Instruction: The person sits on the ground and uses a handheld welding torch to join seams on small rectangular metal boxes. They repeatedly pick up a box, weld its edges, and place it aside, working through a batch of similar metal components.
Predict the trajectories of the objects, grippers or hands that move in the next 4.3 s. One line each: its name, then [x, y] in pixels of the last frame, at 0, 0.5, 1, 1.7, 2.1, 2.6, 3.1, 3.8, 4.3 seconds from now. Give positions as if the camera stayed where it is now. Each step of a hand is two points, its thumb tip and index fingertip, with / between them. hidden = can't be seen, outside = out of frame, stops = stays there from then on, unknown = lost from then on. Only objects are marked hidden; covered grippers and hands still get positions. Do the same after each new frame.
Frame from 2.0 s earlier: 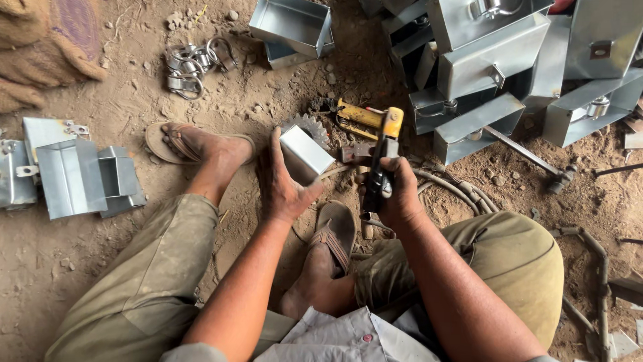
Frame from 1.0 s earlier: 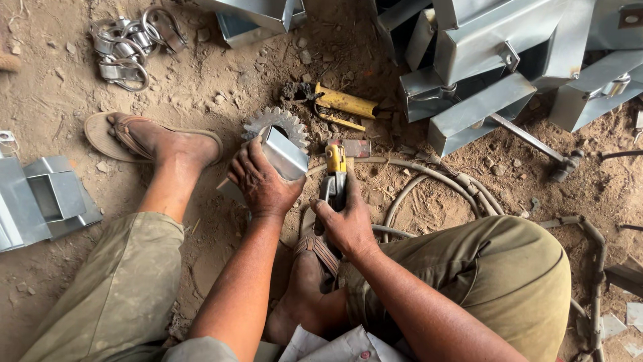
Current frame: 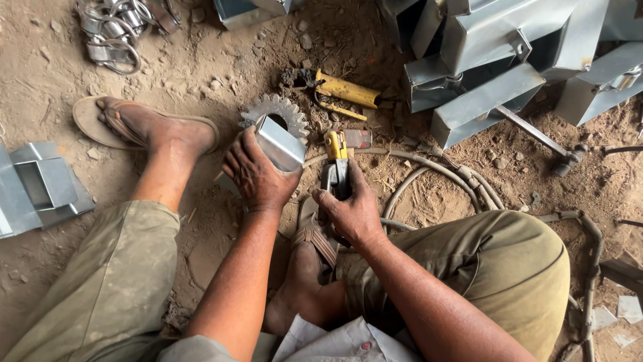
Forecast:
yellow and black welding electrode holder: [338, 168] [331, 166] [328, 167] [327, 169] [333, 167] [326, 169] [326, 169] [344, 158] [326, 155]
right hand: [318, 195]/[348, 157] [310, 195]/[346, 156] [307, 197]/[342, 156] [309, 200]/[339, 160] [309, 194]/[344, 151] [307, 199]/[341, 158] [308, 198]/[337, 160] [318, 184]/[345, 147] [312, 180]/[336, 140]

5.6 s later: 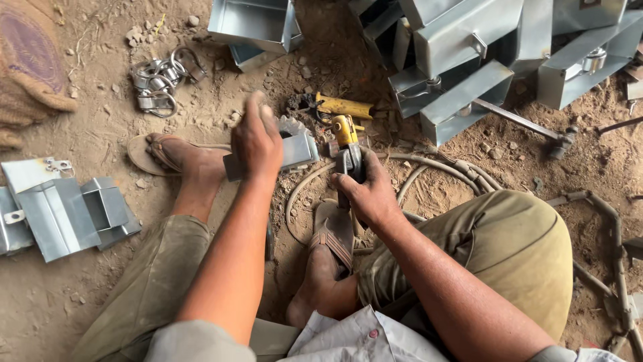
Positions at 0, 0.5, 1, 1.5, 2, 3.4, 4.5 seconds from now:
yellow and black welding electrode holder: [349, 155] [335, 157] [331, 157] [331, 156] [336, 154] [342, 145] [388, 162]
rectangular sheet-metal box: [273, 155] [270, 159] [271, 156] [271, 155] [272, 155] [271, 152] [284, 164]
left hand: [265, 109]/[262, 95] [267, 127]/[259, 97] [266, 125]/[261, 102] [269, 125]/[262, 104] [267, 124]/[261, 106] [266, 119]/[261, 100] [277, 164]/[277, 157]
right hand: [336, 176]/[347, 153] [326, 189]/[348, 145] [319, 188]/[343, 148] [319, 187]/[343, 148] [321, 184]/[341, 142] [326, 176]/[350, 133] [373, 180]/[389, 147]

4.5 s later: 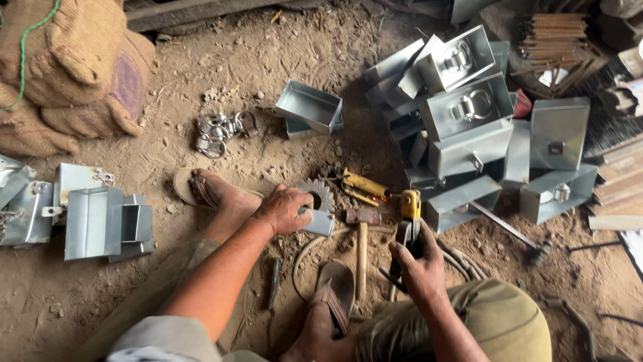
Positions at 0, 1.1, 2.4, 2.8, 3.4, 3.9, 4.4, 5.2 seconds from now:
yellow and black welding electrode holder: [408, 231] [393, 226] [405, 241] [398, 253] [370, 198] [349, 198] [347, 200] [343, 206]
rectangular sheet-metal box: [305, 219] [295, 91] stops
rectangular sheet-metal box: [93, 223] [93, 223] [82, 241] [151, 237] [301, 190] [317, 181] [314, 182] [311, 182]
left hand: [306, 216]/[306, 210] [297, 175]/[284, 153] [107, 232]/[107, 222] [155, 201]/[160, 213] [310, 171]/[305, 179] [310, 168]/[303, 151] [308, 169]/[300, 150] [306, 175]/[302, 151]
right hand: [394, 244]/[410, 220] [392, 236]/[386, 215] [404, 232]/[396, 233] [400, 243]/[388, 246] [358, 209]/[375, 186] [334, 212]/[359, 187] [333, 213]/[358, 190] [333, 217]/[348, 196]

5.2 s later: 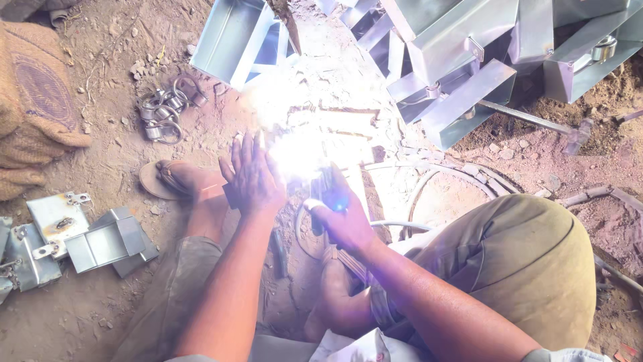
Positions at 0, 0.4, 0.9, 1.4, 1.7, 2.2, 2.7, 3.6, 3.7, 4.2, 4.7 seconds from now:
yellow and black welding electrode holder: [321, 186] [320, 180] [318, 184] [332, 172] [341, 164] [360, 155] [347, 168] [322, 164] [320, 165] [319, 165] [323, 160]
rectangular sheet-metal box: [267, 179] [270, 177] [268, 179] [271, 178] [272, 177] [279, 193] [272, 174] stops
left hand: [271, 161]/[257, 132] [269, 155]/[255, 134] [268, 156]/[254, 134] [267, 159]/[254, 131] [270, 154]/[255, 133] [272, 206]/[272, 186] [290, 192]/[286, 172] [280, 162]/[266, 148] stops
right hand: [311, 207]/[326, 170] [307, 206]/[334, 161] [305, 209]/[329, 163] [311, 205]/[326, 172] [323, 184]/[355, 142] [341, 175]/[373, 133] [338, 177]/[337, 171] [308, 190]/[335, 152] [307, 190]/[333, 153] [304, 191]/[335, 153] [305, 186]/[333, 144]

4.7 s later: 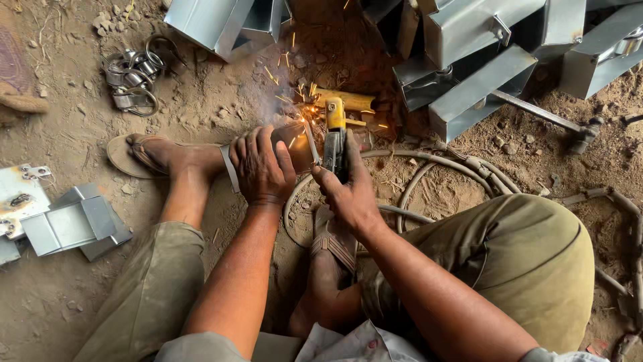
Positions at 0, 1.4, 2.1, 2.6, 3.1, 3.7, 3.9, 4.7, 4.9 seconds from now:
yellow and black welding electrode holder: [335, 142] [345, 130] [366, 130] [363, 154] [343, 179] [343, 179] [350, 174] [339, 170] [337, 171]
rectangular sheet-metal box: [272, 155] [273, 154] [268, 158] [267, 152] [273, 147] [278, 146] [284, 143] [285, 151] [286, 152]
left hand: [281, 142]/[268, 125] [281, 141]/[268, 125] [287, 142]/[262, 121] [284, 170]/[284, 153] [288, 130]/[263, 111] [297, 123]/[260, 115] [320, 156]/[255, 122] [313, 166]/[260, 134] [313, 165]/[260, 134]
right hand: [314, 168]/[345, 125] [327, 161]/[362, 120] [349, 155]/[377, 113] [353, 171]/[372, 131] [322, 206]/[338, 185] [325, 203]/[341, 181] [330, 197]/[350, 171] [318, 193]/[333, 167] [316, 194]/[332, 167]

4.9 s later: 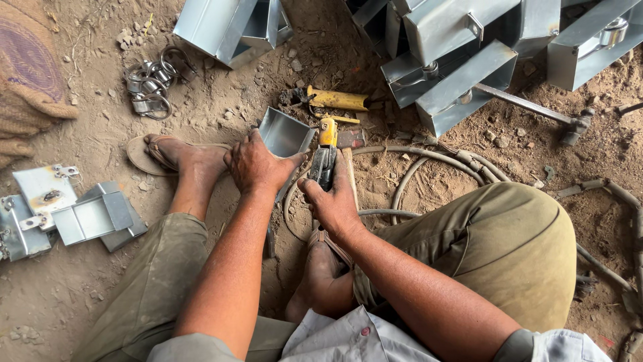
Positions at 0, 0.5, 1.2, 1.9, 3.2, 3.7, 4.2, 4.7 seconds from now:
yellow and black welding electrode holder: [323, 161] [325, 165] [331, 150] [332, 144] [325, 148] [338, 134] [363, 131] [362, 142]
rectangular sheet-metal box: [277, 146] [277, 145] [276, 143] [274, 152] [276, 153] [280, 153] [263, 155] [234, 171]
left hand: [304, 158]/[253, 130] [284, 149]/[254, 127] [302, 156]/[255, 135] [302, 179]/[269, 124] [302, 173]/[273, 126] [292, 175]/[274, 127] [288, 175]/[246, 127] [269, 191]/[215, 150]
right hand: [303, 183]/[320, 157] [304, 182]/[329, 148] [309, 173]/[333, 141] [322, 170]/[344, 132] [312, 172]/[334, 133] [324, 159]/[343, 120] [354, 142]/[368, 114] [354, 151]/[366, 123]

